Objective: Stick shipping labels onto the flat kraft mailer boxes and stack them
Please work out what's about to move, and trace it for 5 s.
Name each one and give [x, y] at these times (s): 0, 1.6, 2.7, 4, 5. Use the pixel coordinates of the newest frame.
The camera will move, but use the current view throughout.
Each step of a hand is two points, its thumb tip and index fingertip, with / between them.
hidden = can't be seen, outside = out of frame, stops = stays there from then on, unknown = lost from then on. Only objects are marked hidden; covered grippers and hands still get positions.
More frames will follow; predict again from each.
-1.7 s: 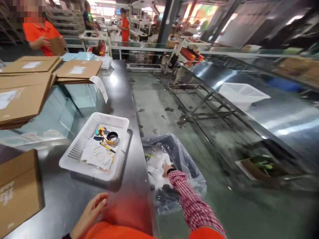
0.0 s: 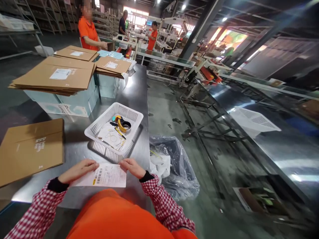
white shipping label: [101, 175] hidden outside outside [17, 68]
left hand: [100, 166]/[93, 173] [131, 162]/[129, 165] outside outside [18, 83]/[20, 80]

